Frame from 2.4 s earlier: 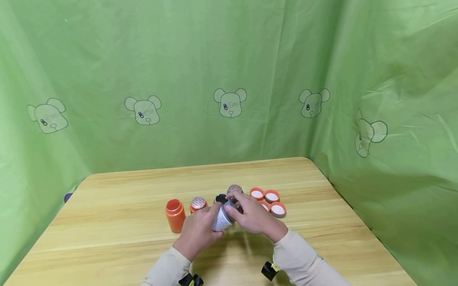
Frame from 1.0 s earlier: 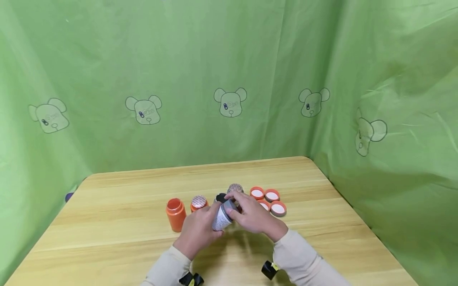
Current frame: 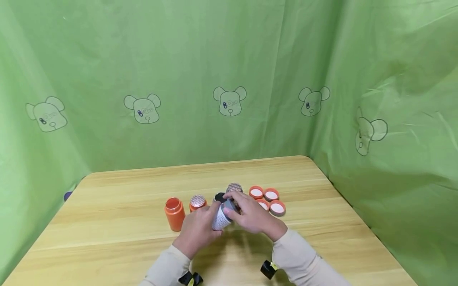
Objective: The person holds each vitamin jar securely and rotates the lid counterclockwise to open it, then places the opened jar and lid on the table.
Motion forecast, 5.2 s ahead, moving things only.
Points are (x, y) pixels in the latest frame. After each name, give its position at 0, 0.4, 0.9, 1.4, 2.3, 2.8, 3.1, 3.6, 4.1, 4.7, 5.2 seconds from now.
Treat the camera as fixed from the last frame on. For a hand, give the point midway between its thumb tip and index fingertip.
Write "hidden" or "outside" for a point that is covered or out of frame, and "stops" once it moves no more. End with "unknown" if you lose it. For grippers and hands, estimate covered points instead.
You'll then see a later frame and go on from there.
gray jar lid with orange rim: (230, 208) (231, 209) (231, 208) (231, 208) (231, 208) (231, 208) (231, 208) (232, 208) (232, 208) (236, 206) (254, 208)
right hand: (235, 202) (235, 203) (234, 202) (235, 202) (235, 201) (235, 201) (236, 202) (234, 202) (235, 203) (239, 202) (257, 208)

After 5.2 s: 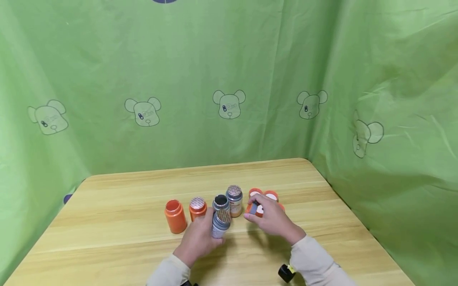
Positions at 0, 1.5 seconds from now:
gray jar lid with orange rim: (253, 210) (261, 220)
right hand: (256, 209) (273, 224)

